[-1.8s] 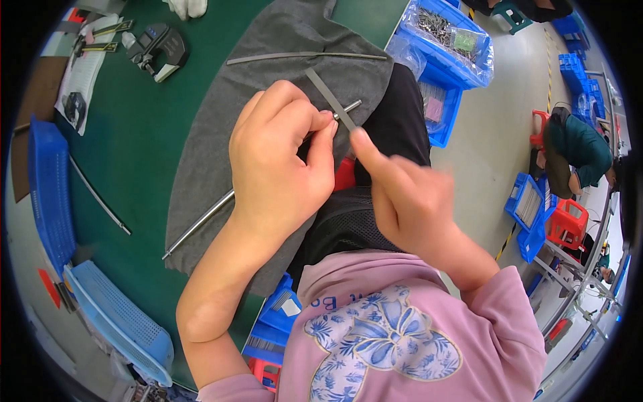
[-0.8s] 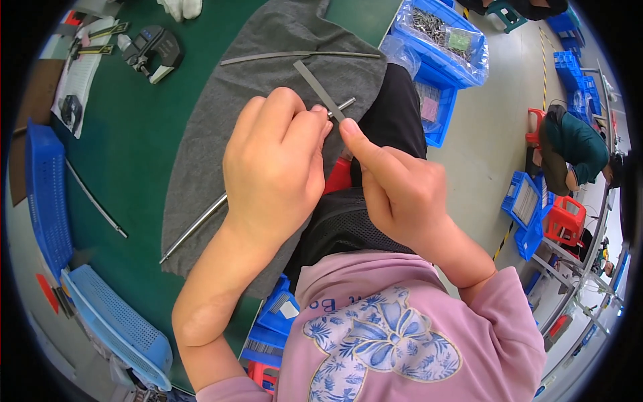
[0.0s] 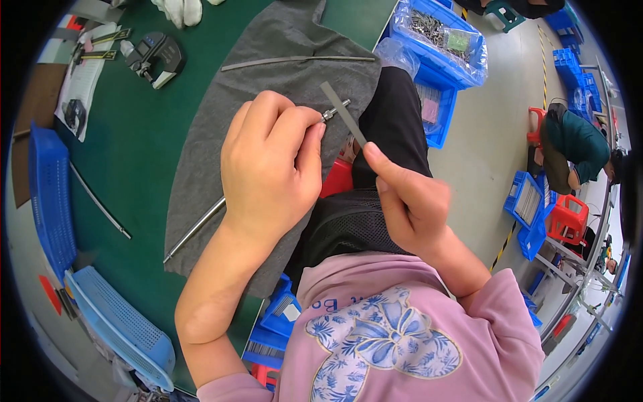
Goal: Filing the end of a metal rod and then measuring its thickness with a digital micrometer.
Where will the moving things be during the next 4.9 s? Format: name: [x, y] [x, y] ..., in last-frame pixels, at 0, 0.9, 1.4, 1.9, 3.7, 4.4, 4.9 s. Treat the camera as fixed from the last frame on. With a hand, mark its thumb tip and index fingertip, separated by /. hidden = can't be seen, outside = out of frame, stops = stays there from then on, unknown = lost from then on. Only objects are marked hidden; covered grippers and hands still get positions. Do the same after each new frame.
flat gray hand file: [345, 116] [330, 106] [325, 95] [319, 82] [315, 88] [319, 97] [368, 152]
right hand: [386, 177]/[371, 149] [374, 171]/[349, 138] [375, 164]/[348, 130] [366, 165]/[341, 120] [361, 164]/[335, 120] [369, 181]/[346, 135] [402, 211]/[389, 178]

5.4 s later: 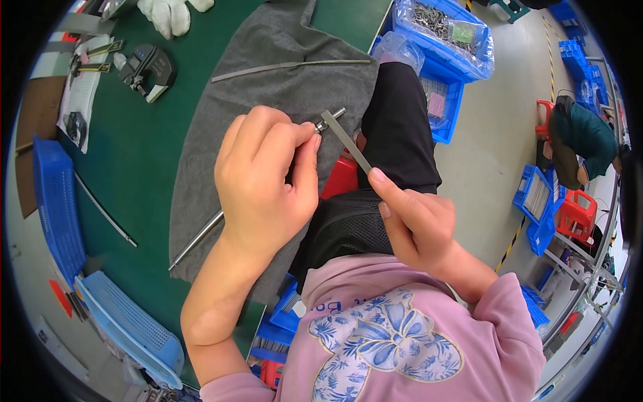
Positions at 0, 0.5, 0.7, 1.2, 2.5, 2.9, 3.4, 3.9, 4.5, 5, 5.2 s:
flat gray hand file: [349, 143] [309, 104] [347, 143] [322, 90] [329, 86] [345, 110] [344, 112] [405, 69] [355, 48] stops
left hand: [308, 140]/[305, 136] [310, 140]/[307, 138] [314, 140]/[311, 139] [324, 131]/[318, 134] [331, 130]/[320, 134] [331, 133]/[322, 135] [323, 130]/[314, 136] [321, 135]/[311, 139] [310, 139]/[307, 133] [301, 143]/[303, 130] [301, 143]/[303, 129]
right hand: [391, 201]/[373, 171] [367, 184]/[340, 138] [385, 204]/[359, 163] [381, 171]/[353, 134] [385, 165]/[354, 122] [392, 179]/[362, 139] [399, 186]/[368, 146] [431, 158]/[430, 108] [340, 96]/[361, 57] [341, 102]/[347, 95] [339, 101]/[345, 94]

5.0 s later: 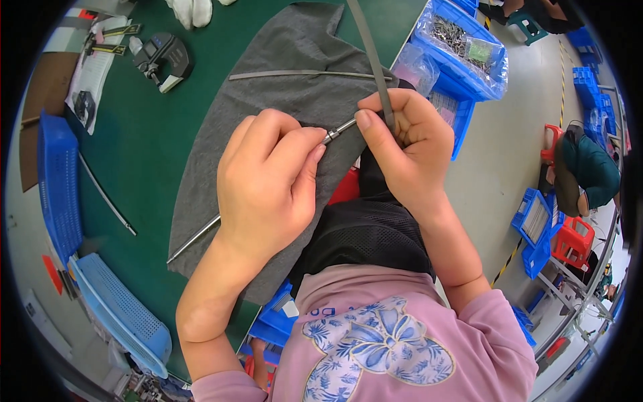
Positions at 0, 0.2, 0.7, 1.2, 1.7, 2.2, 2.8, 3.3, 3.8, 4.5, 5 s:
flat gray hand file: [375, 62] [374, 63] [362, 94] [365, 140] [368, 166] [368, 165] [368, 123] [363, 147] [363, 145] [356, 132] [345, 119]
left hand: [314, 150]/[318, 139] [314, 150]/[318, 137] [314, 143]/[316, 129] [322, 150]/[326, 133] [319, 142]/[320, 130] [320, 146]/[317, 138] [317, 146]/[318, 137] [321, 146]/[320, 136] [320, 145]/[323, 135] [325, 140]/[321, 139] [324, 140]/[318, 142]
right hand: [357, 114]/[364, 107] [355, 112]/[362, 106] [379, 151]/[374, 157] [384, 189]/[377, 191] [389, 203]/[384, 204] [389, 201]/[385, 201] [390, 180]/[388, 182] [387, 191]/[381, 193] [383, 188]/[380, 190] [372, 177]/[372, 177] [367, 170]/[368, 171]

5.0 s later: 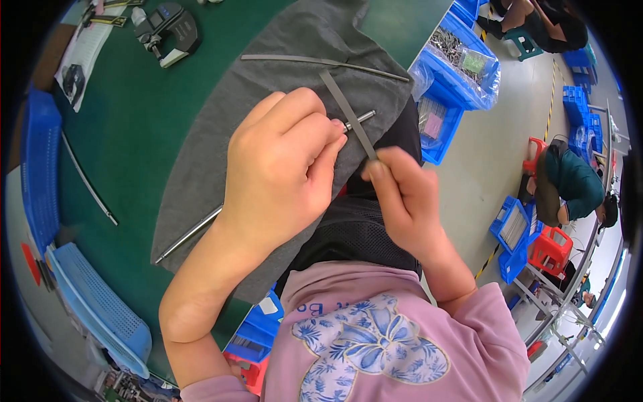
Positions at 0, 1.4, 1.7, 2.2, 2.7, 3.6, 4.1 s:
flat gray hand file: [350, 115] [353, 115] [352, 114] [350, 116] [340, 99] [456, 87] [398, 107]
left hand: [330, 134]/[327, 135] [333, 137]/[331, 133] [333, 137]/[331, 133] [325, 130]/[331, 126] [328, 136]/[333, 127] [326, 132]/[318, 124] [323, 146]/[320, 146]
right hand: [368, 168]/[368, 169] [374, 167]/[372, 170] [372, 167]/[376, 173] [367, 167]/[375, 173] [359, 159]/[369, 167] [411, 120]/[409, 97] [397, 162]/[387, 164]

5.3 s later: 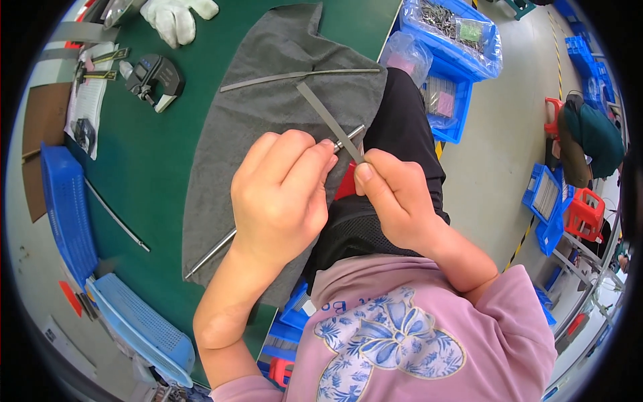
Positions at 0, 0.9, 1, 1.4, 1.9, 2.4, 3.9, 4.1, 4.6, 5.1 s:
flat gray hand file: [331, 122] [341, 128] [326, 114] [331, 118] [328, 115] [343, 133] [326, 101] [328, 103] [331, 108] [331, 110]
left hand: [322, 161]/[329, 147] [326, 157]/[328, 148] [325, 156]/[327, 147] [326, 155]/[326, 148] [323, 153]/[323, 149] [326, 155]/[325, 154] [321, 149]/[321, 145] [323, 149]/[323, 144] [323, 152]/[325, 146] [325, 146]/[323, 144]
right hand: [355, 170]/[359, 184] [368, 175]/[377, 191] [359, 157]/[370, 178] [361, 165]/[367, 184] [358, 165]/[369, 181] [370, 178]/[380, 192] [351, 150]/[366, 166] [351, 149]/[366, 165] [352, 153]/[366, 168] [352, 153]/[369, 170]

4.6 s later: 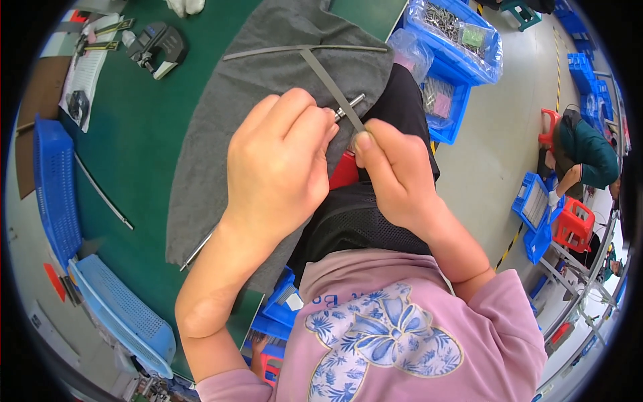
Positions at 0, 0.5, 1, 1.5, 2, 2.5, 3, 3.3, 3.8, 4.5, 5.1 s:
flat gray hand file: [334, 89] [334, 91] [333, 92] [352, 83] [336, 86] [332, 85] [320, 81] [330, 85] [328, 77] [338, 84] [323, 82]
right hand: [352, 136]/[364, 153] [351, 135]/[367, 155] [353, 135]/[367, 157] [374, 133]/[378, 157] [361, 134]/[363, 160] [357, 132]/[362, 159] [349, 126]/[359, 151] [353, 131]/[362, 157] [350, 130]/[361, 149] [360, 135]/[366, 157] [360, 133]/[373, 156]

